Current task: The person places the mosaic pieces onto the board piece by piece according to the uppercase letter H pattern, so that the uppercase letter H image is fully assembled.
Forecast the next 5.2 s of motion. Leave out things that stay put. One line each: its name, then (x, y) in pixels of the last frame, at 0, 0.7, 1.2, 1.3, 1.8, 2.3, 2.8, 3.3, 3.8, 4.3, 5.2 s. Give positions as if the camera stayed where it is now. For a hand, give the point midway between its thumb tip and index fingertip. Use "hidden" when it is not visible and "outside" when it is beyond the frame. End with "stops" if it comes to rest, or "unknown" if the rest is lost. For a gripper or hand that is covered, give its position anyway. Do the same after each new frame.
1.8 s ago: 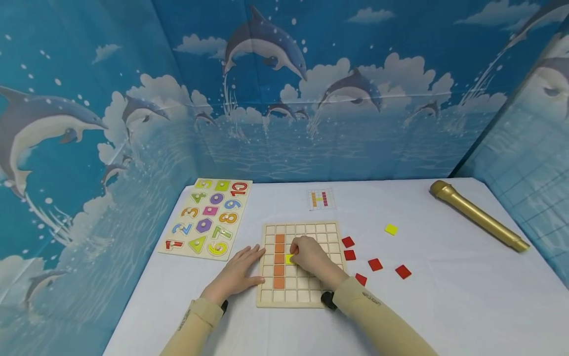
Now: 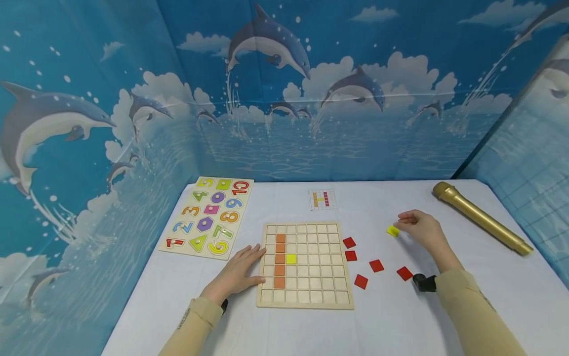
yellow square mosaic tile: (393, 230) (391, 230) (392, 232) (392, 232) (381, 229) (329, 243) (304, 259) stops
right hand: (406, 221) (403, 231) (403, 234) (404, 234) (391, 231) (339, 242) (314, 257) (311, 258) (313, 259) (322, 250) (366, 230)

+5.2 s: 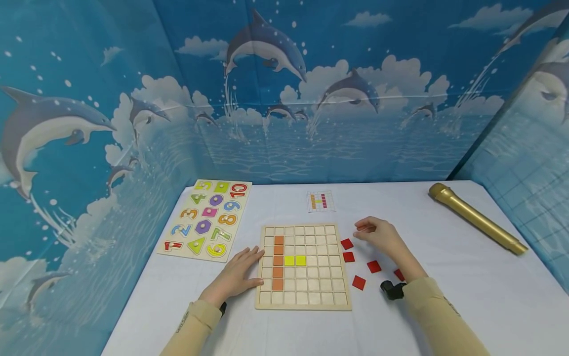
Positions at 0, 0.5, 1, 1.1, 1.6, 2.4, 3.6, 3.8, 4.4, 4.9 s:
red square mosaic tile: (347, 243) (347, 243) (346, 243) (346, 243) (346, 242) (350, 244) (311, 233) (312, 234) (311, 240) (310, 239)
right hand: (363, 230) (357, 234) (351, 240) (351, 241) (351, 243) (356, 244) (321, 232) (321, 233) (319, 238) (326, 236)

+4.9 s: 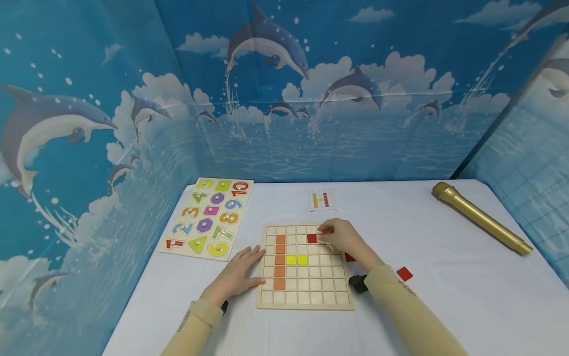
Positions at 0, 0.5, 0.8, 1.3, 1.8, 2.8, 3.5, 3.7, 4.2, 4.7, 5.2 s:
red square mosaic tile: (350, 258) (350, 258) (350, 258) (350, 256) (350, 255) (352, 254) (333, 243) (322, 241) (313, 248) stops
right hand: (327, 235) (354, 243) (359, 249) (357, 251) (356, 255) (358, 257) (340, 243) (330, 242) (322, 247) stops

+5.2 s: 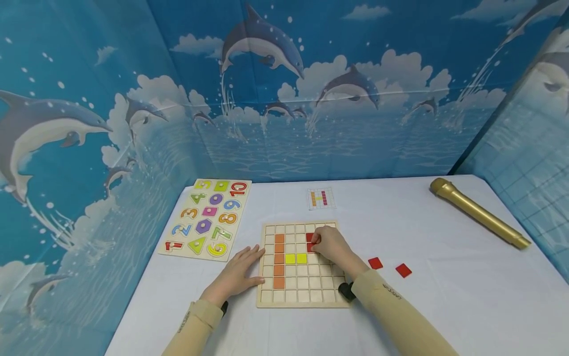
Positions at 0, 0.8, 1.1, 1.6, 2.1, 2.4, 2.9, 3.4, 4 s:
red square mosaic tile: (359, 281) (359, 281) (359, 281) (359, 281) (359, 280) (359, 279) (360, 280) (360, 281) (340, 264)
right hand: (321, 246) (353, 254) (365, 263) (367, 272) (367, 279) (366, 282) (366, 282) (367, 284) (348, 263)

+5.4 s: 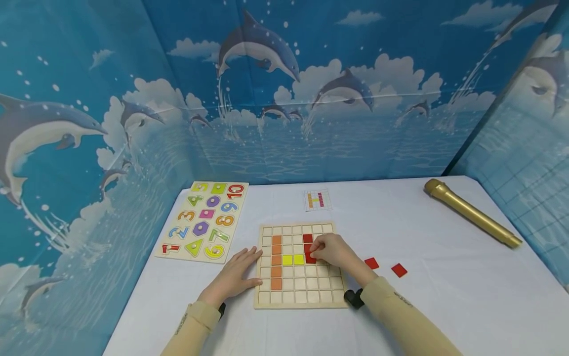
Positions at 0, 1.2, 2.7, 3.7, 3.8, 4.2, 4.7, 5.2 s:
red square mosaic tile: (372, 263) hidden (371, 263) (371, 263) (372, 263) (368, 263) (342, 257) (313, 262)
right hand: (320, 255) (335, 255) (375, 255) (377, 264) (376, 265) (374, 265) (348, 259) (322, 263)

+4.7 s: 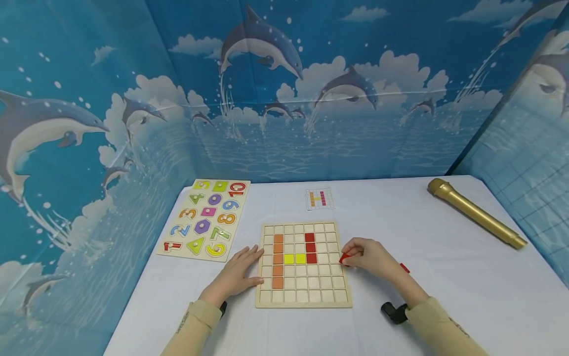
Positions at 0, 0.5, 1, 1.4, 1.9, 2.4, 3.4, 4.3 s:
red square mosaic tile: (344, 257) (315, 262) (313, 269) stops
right hand: (351, 259) (324, 263) (320, 268) (320, 269) (340, 261) (391, 259) (409, 261) (405, 266)

